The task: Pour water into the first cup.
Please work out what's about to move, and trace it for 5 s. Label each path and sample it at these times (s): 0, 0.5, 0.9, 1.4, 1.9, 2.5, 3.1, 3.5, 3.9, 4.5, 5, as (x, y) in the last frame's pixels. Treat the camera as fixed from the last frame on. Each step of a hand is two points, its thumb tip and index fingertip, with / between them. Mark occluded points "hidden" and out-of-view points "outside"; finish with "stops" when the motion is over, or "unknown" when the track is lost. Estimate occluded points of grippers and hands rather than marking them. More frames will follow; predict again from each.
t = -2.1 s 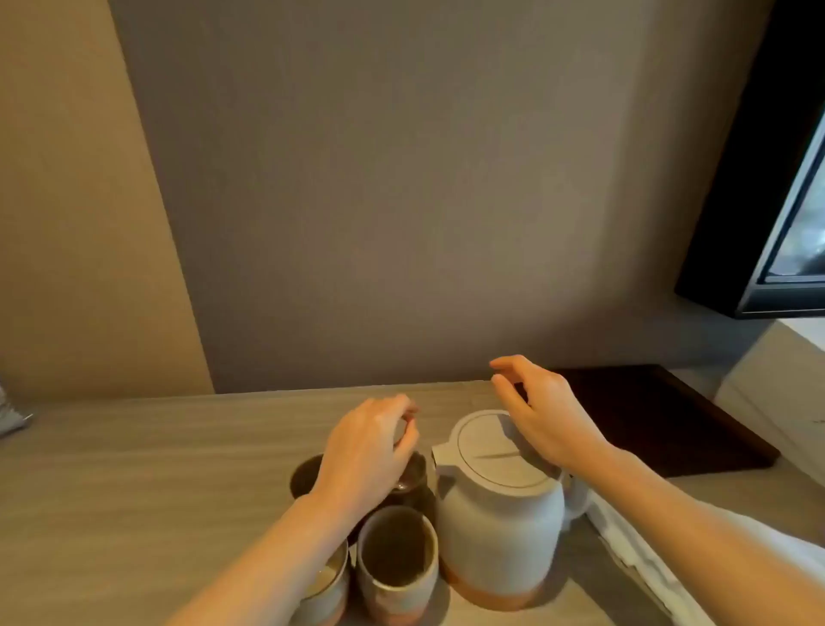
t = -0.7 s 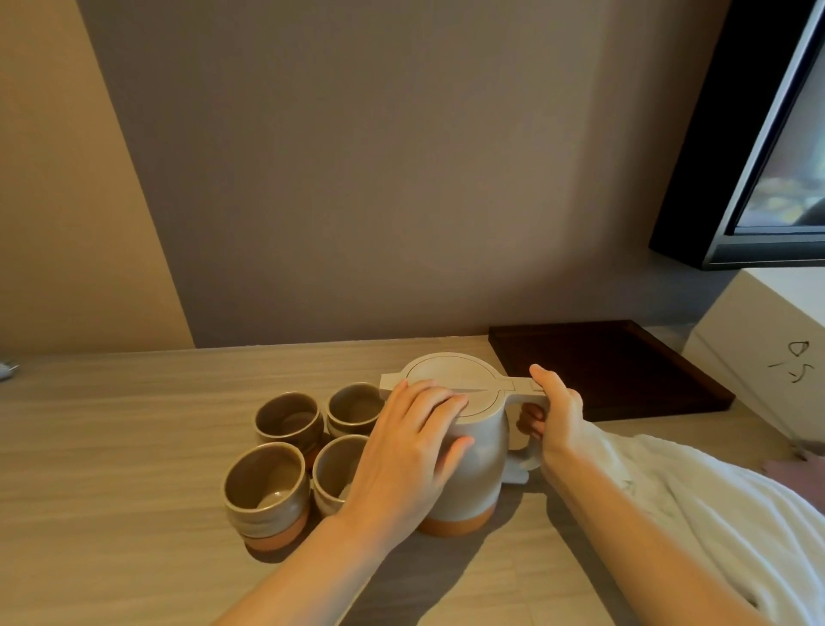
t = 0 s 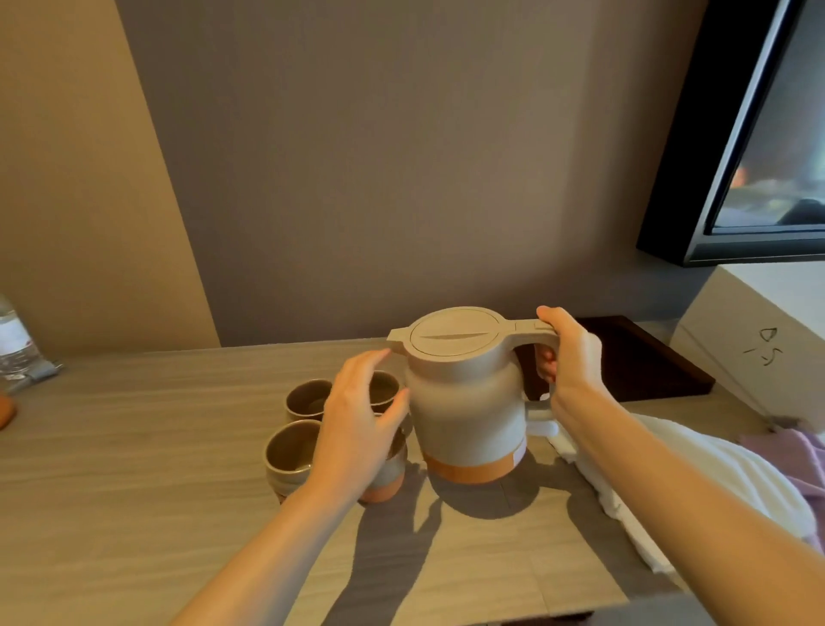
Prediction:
grey jug with orange base: (467, 398) (482, 425) (489, 420) (495, 405) (471, 413) (473, 429) (470, 429) (471, 431) stops
ceramic cup with orange base: (385, 467) (379, 457) (379, 456) (383, 402) (347, 413) (352, 420) (348, 422) (351, 425) (353, 424) (359, 427) (360, 433)
left hand: (408, 388)/(391, 345) (404, 463)/(344, 401) (407, 467)/(361, 431) (414, 403)/(362, 365) (382, 423)/(340, 365) (391, 439)/(351, 371) (387, 440)/(348, 374) (393, 442)/(353, 378) (394, 444)/(350, 379) (397, 444)/(353, 381) (400, 447)/(351, 388)
right hand: (539, 311)/(538, 337) (553, 324)/(544, 343) (560, 319)/(552, 336) (575, 299)/(563, 320) (536, 287)/(537, 320) (518, 300)/(520, 328) (513, 300)/(515, 331) stops

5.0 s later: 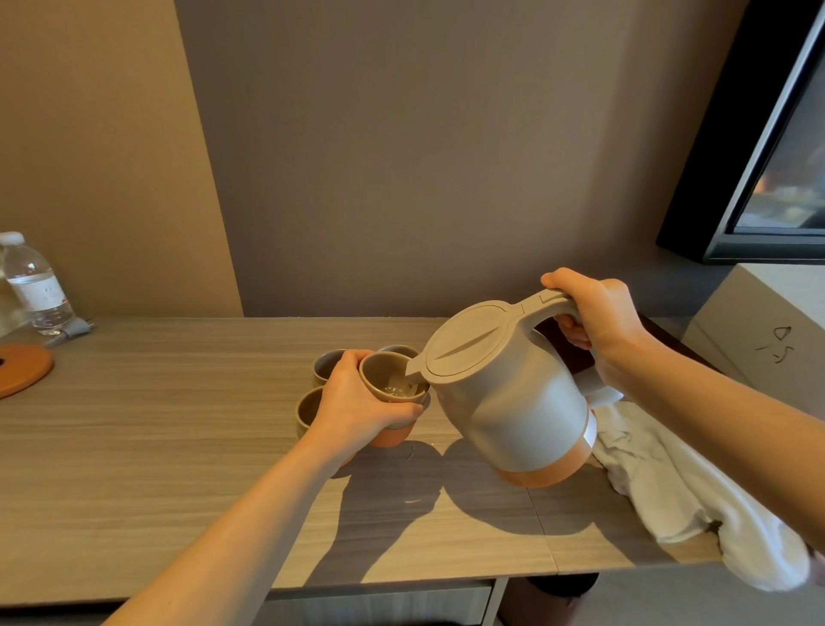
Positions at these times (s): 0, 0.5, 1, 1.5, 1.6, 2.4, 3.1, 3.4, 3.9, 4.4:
grey jug with orange base: (507, 395) (509, 394) (515, 392) (524, 394) (524, 395) (526, 399) (522, 398) (520, 400) (532, 407) (521, 411)
ceramic cup with orange base: (392, 395) (394, 398) (402, 399) (413, 403) (414, 403) (417, 409) (422, 402) (423, 398) (426, 414) (413, 415)
left hand: (429, 410)/(383, 354) (431, 408)/(383, 355) (438, 407)/(387, 356) (449, 411)/(396, 360) (450, 410)/(396, 360) (452, 413)/(398, 364) (453, 403)/(398, 361) (454, 397)/(395, 356) (454, 414)/(391, 379) (438, 418)/(375, 390)
right hand: (543, 274)/(543, 305) (545, 276)/(545, 305) (551, 273)/(549, 301) (556, 276)/(557, 306) (559, 277)/(559, 307) (560, 282)/(563, 312) (579, 297)/(580, 326) (587, 303)/(583, 330) (602, 313)/(594, 334) (590, 317)/(584, 330)

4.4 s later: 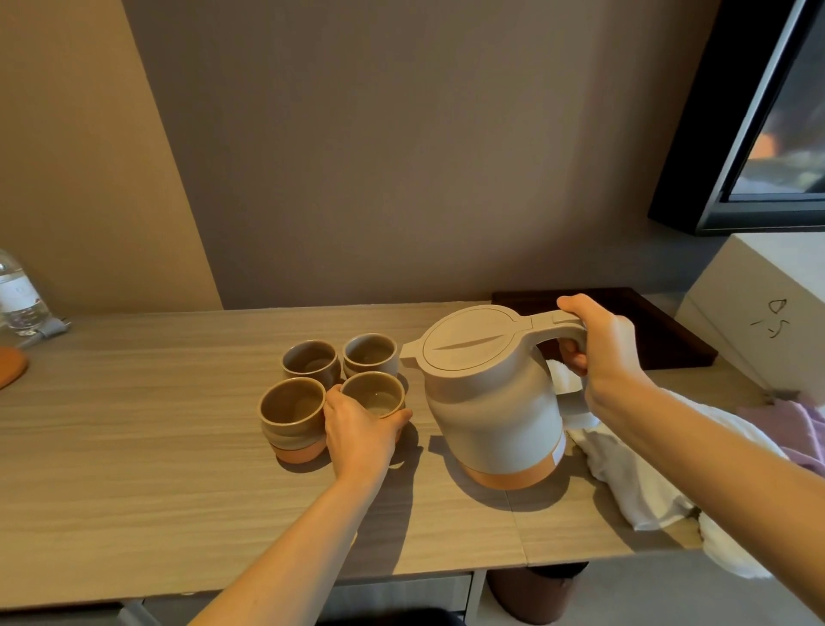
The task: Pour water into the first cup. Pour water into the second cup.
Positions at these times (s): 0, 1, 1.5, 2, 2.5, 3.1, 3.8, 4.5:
grey jug with orange base: (491, 399) (474, 402) (461, 409) (458, 409) (447, 401) (451, 415) stops
ceramic cup with orange base: (375, 407) (328, 454) stops
ceramic cup with orange base: (294, 419) (294, 419) (295, 419) (286, 420) (276, 404) (317, 404) (324, 403) (323, 411)
left hand: (408, 408)/(343, 381) (329, 385)/(311, 355) (328, 433)/(274, 390) (325, 425)/(266, 393) (318, 411)/(261, 362) (358, 442)/(318, 360) (373, 434)/(327, 354) (375, 439)/(322, 361)
right hand: (559, 297)/(557, 311) (537, 297)/(535, 313) (519, 297)/(513, 323) (516, 298)/(514, 319) (512, 282)/(515, 312) (490, 281)/(493, 318) (488, 275)/(492, 311) (477, 274)/(487, 312)

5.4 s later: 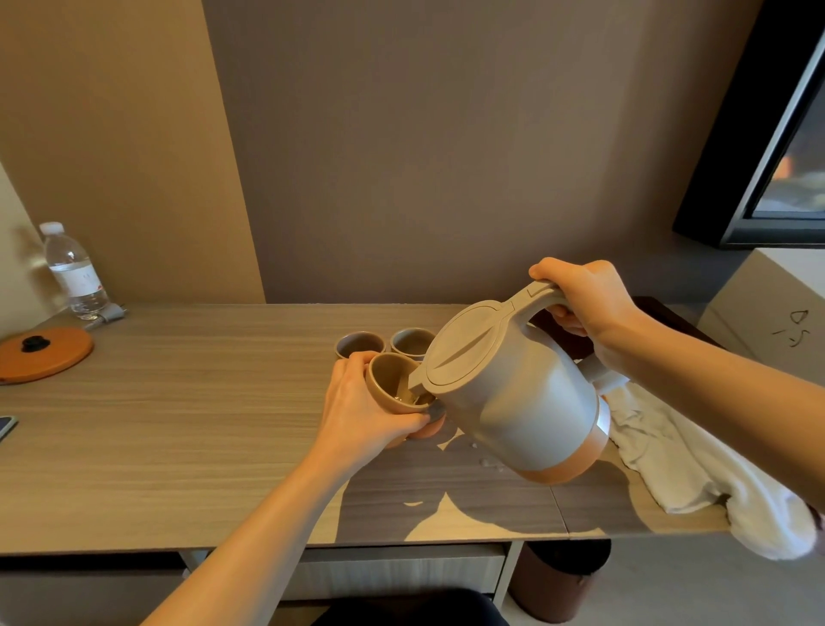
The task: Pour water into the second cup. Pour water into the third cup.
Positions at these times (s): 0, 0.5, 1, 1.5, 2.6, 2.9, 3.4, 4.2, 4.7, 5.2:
grey jug with orange base: (514, 392) (517, 390) (515, 389) (512, 389) (506, 393) (504, 395) (498, 403) (500, 390) stops
ceramic cup with orange base: (394, 395) (395, 400) (393, 404) (393, 408) (390, 416) (389, 419) (386, 418) (362, 394) stops
left hand: (435, 420)/(387, 354) (437, 421)/(386, 356) (437, 422)/(382, 359) (433, 425)/(381, 368) (433, 428)/(381, 375) (430, 431)/(380, 378) (423, 429)/(372, 380) (397, 400)/(345, 361) (383, 403)/(337, 370) (391, 413)/(342, 375)
right hand: (532, 266)/(544, 299) (529, 264)/(537, 297) (525, 265)/(537, 298) (523, 265)/(534, 300) (517, 270)/(528, 306) (514, 274)/(525, 308) (523, 285)/(525, 314) (561, 287)/(556, 314) stops

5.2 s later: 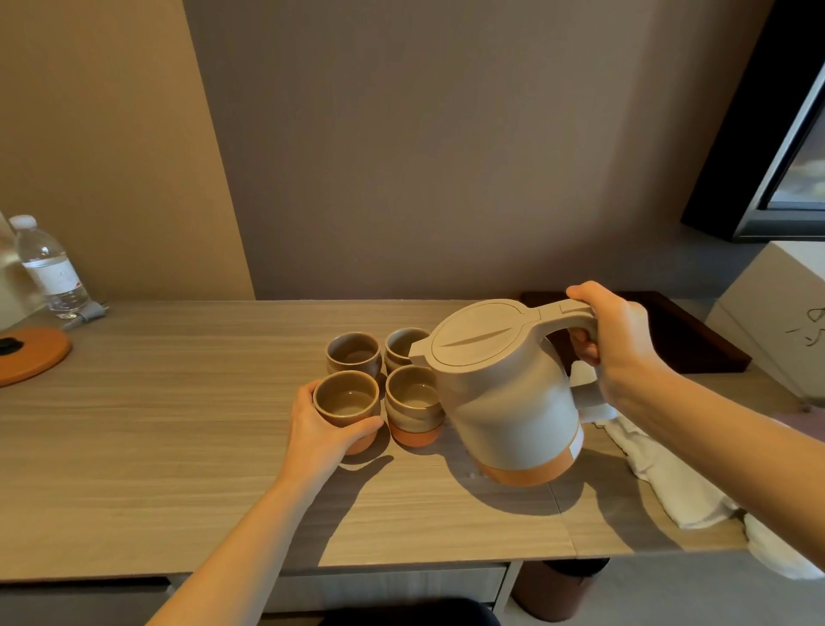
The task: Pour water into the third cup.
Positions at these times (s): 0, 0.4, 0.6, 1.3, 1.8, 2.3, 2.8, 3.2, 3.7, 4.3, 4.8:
grey jug with orange base: (504, 394) (504, 392) (504, 383) (509, 377) (504, 361) (504, 360) (504, 384) (509, 395) (512, 395) stops
ceramic cup with orange base: (348, 410) (351, 428) stops
ceramic cup with orange base: (353, 354) (353, 354) (353, 354) (355, 352) (348, 295) (349, 347) (370, 391) (377, 387) (377, 388) (379, 395) (383, 399)
left hand: (385, 422)/(333, 381) (349, 359)/(308, 352) (368, 360)/(324, 343) (378, 364)/(339, 338) (376, 298)/(326, 260) (384, 340)/(330, 306) (410, 403)/(362, 353) (418, 402)/(372, 346) (417, 408)/(369, 345) (420, 420)/(378, 353) (424, 427)/(383, 361)
right hand: (568, 288)/(563, 312) (566, 285)/(561, 311) (566, 279)/(562, 305) (566, 280)/(561, 304) (573, 260)/(566, 285) (593, 242)/(582, 266) (573, 254)/(576, 285) (573, 268)/(577, 300) (568, 264)/(571, 295) (547, 260)/(553, 296) (535, 258)/(545, 296)

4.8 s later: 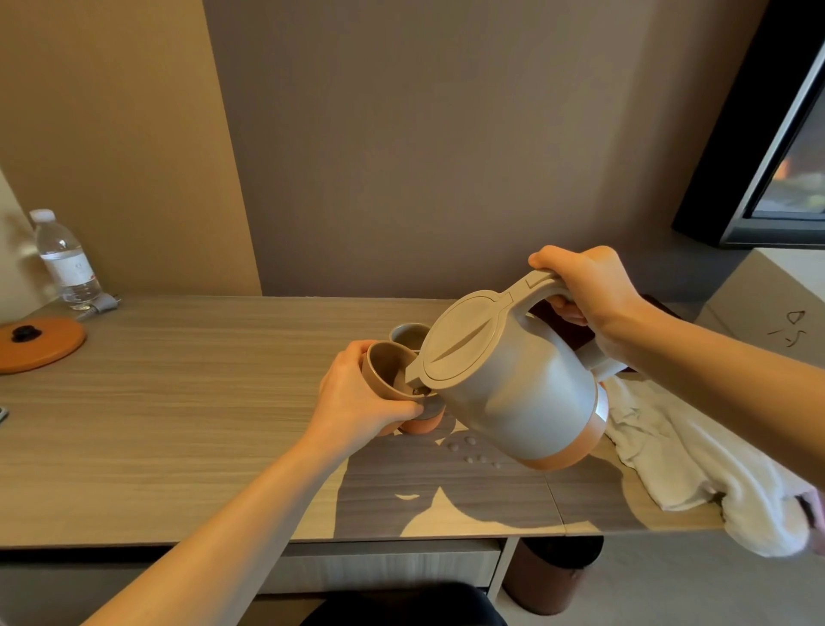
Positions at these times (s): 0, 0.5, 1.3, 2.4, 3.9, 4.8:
grey jug with orange base: (512, 381) (512, 376) (511, 366) (510, 352) (507, 337) (501, 345)
ceramic cup with orange base: (389, 383) (389, 382) (387, 378) (388, 375) (390, 369) (387, 359)
left hand: (427, 409)/(390, 349) (427, 406)/(389, 346) (426, 401)/(389, 342) (428, 396)/(390, 341) (430, 382)/(388, 336) (423, 368)/(383, 324)
right hand: (531, 255)/(539, 289) (527, 248)/(536, 283) (517, 240)/(532, 276) (508, 223)/(513, 257) (501, 206)/(506, 240) (535, 224)/(538, 250)

